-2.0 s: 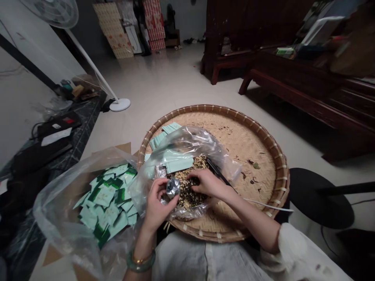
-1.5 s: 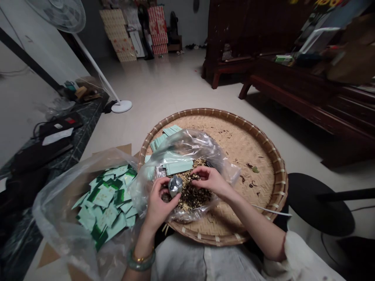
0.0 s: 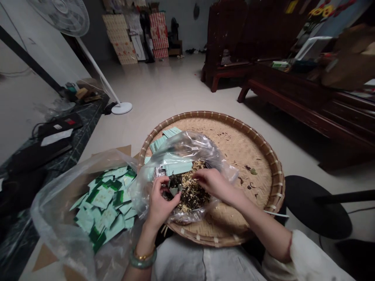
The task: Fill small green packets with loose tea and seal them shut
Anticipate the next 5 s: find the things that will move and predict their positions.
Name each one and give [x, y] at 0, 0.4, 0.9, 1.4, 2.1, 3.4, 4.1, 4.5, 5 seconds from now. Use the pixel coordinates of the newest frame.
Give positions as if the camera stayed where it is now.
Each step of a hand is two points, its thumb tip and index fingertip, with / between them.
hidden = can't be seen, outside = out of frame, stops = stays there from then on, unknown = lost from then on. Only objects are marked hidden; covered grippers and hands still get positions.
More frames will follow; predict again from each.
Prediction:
small green tea packet: [174, 190] [173, 188] [174, 188] [177, 187] [176, 190] [189, 181] [188, 191] [189, 194] [189, 199]
left hand: [177, 191]/[170, 181] [176, 191]/[170, 181] [177, 190]/[171, 180] [178, 191]/[173, 180] [180, 195]/[176, 184] [187, 194]/[185, 196] [186, 185]/[187, 187] [192, 190]/[191, 185] [191, 187]/[191, 190]
right hand: [198, 180]/[191, 181] [188, 187]/[180, 185] [193, 181]/[190, 181] [187, 175]/[173, 170] [188, 196]/[183, 186] [199, 174]/[202, 177] [193, 183]/[195, 189] [189, 184]/[196, 188] [190, 183]/[196, 190]

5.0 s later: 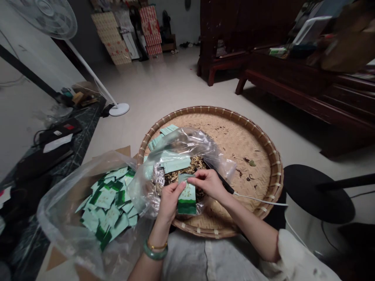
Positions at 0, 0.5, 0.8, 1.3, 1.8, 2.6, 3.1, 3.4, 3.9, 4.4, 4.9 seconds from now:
small green tea packet: [187, 194] [181, 188] [181, 190] [187, 196] [187, 190] [185, 190] [180, 186] [188, 190] [151, 180] [122, 229] [122, 229]
black corded heat sealer: [220, 177] [208, 173] [208, 172] [202, 181] [203, 179] [201, 178] [210, 172] [210, 169] stops
left hand: [188, 183]/[189, 186] [189, 184]/[188, 181] [188, 186]/[187, 183] [195, 193]/[193, 191] [182, 182]/[188, 188] [182, 182]/[189, 188] [177, 180]/[183, 184] [185, 185]/[189, 194] [144, 185]/[155, 174] [150, 181]/[152, 171] [166, 178]/[159, 168]
right hand: [187, 179]/[194, 185] [215, 179]/[206, 162] [211, 178]/[207, 162] [201, 185]/[194, 178] [201, 179]/[195, 176] [199, 181]/[195, 176] [211, 178]/[206, 170] [199, 170]/[196, 168] [184, 163]/[183, 167] [173, 173]/[171, 168] [174, 166]/[172, 168]

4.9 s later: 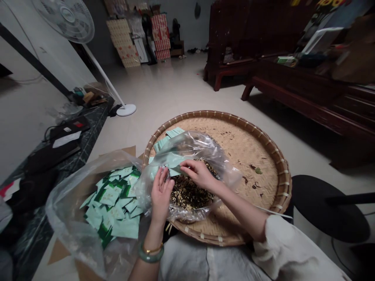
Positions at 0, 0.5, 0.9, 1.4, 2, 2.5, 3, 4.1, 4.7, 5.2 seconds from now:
small green tea packet: [175, 165] [184, 183] [187, 186] [185, 180] [187, 184] [176, 184] [168, 182] [170, 181] [182, 182] [187, 185]
left hand: [172, 179]/[165, 169] [181, 182]/[179, 180] [183, 184]/[183, 179] [180, 182]/[181, 178] [188, 192]/[185, 175] [178, 188]/[175, 175] [172, 187]/[166, 175] [173, 185]/[168, 173] [182, 187]/[180, 172] [189, 189]/[187, 174]
right hand: [181, 168]/[178, 170] [195, 180]/[183, 172] [193, 178]/[189, 176] [195, 177]/[193, 179] [189, 179]/[191, 192] [198, 176]/[192, 181] [187, 196]/[175, 180] [189, 189]/[183, 183] [202, 178]/[197, 171] [204, 184]/[192, 180]

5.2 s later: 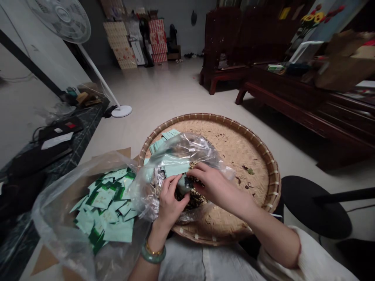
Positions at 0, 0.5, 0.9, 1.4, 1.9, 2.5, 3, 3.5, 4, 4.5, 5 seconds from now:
small green tea packet: [182, 186] [182, 188] [182, 187] [179, 188] [182, 187] [185, 186] [186, 194] [184, 189] [183, 194] [185, 198] [185, 193]
black corded heat sealer: [210, 170] [210, 170] [210, 170] [210, 170] [210, 170] [210, 170] [210, 170] [207, 178] [210, 175] [204, 183] [204, 180]
left hand: [184, 190]/[182, 174] [186, 190]/[182, 174] [184, 190]/[180, 175] [185, 189]/[181, 176] [183, 189]/[179, 175] [187, 190]/[179, 174] [191, 190]/[189, 184] [189, 187]/[188, 182] [186, 187]/[186, 184] [191, 190]/[190, 191] [184, 184]/[185, 185]
right hand: [198, 184]/[187, 180] [194, 185]/[183, 184] [192, 181]/[181, 177] [184, 188]/[183, 182] [194, 187]/[191, 189] [194, 183]/[189, 183] [188, 183]/[190, 185] [208, 184]/[205, 167] [207, 181]/[204, 167] [200, 188]/[193, 178] [200, 181]/[195, 181]

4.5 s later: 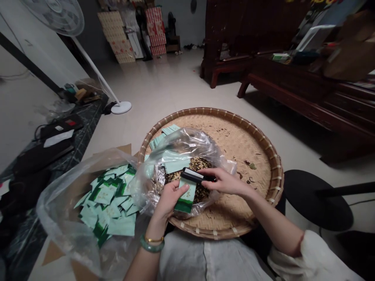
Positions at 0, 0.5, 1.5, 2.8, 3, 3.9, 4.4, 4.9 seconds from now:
small green tea packet: [186, 194] [185, 189] [187, 189] [185, 190] [185, 191] [179, 185] [192, 196] [105, 181]
black corded heat sealer: [204, 179] [204, 177] [205, 176] [205, 176] [205, 177] [210, 171] [218, 178] [218, 178]
left hand: [191, 186]/[191, 187] [184, 180]/[186, 181] [187, 180]/[187, 183] [185, 181]/[184, 186] [184, 181]/[184, 186] [177, 178]/[177, 181] [190, 187]/[190, 192] [124, 185]/[137, 167]
right hand: [201, 184]/[194, 173] [200, 177]/[195, 176] [199, 174]/[197, 177] [198, 178]/[197, 179] [199, 179]/[198, 180] [205, 178]/[208, 171] [190, 174]/[194, 181] [180, 174]/[176, 164]

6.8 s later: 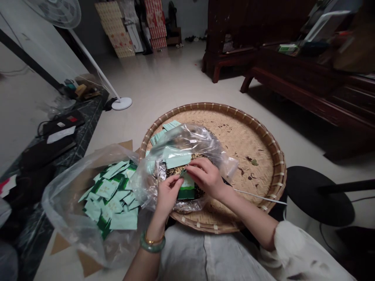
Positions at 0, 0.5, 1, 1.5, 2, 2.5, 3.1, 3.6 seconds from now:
small green tea packet: [186, 185] [187, 186] [186, 175] [189, 176] [186, 177] [172, 177] [165, 176] [165, 176]
left hand: [183, 179]/[184, 178] [186, 179]/[187, 180] [182, 178]/[183, 177] [177, 177]/[179, 170] [184, 184]/[188, 169] [175, 182]/[169, 169] [170, 183]/[162, 170] [171, 182]/[162, 170]
right hand: [191, 172]/[185, 170] [191, 173]/[190, 173] [190, 178]/[194, 181] [192, 173]/[186, 180] [187, 175]/[191, 186] [195, 178]/[189, 179] [186, 180]/[179, 174] [182, 187]/[175, 174]

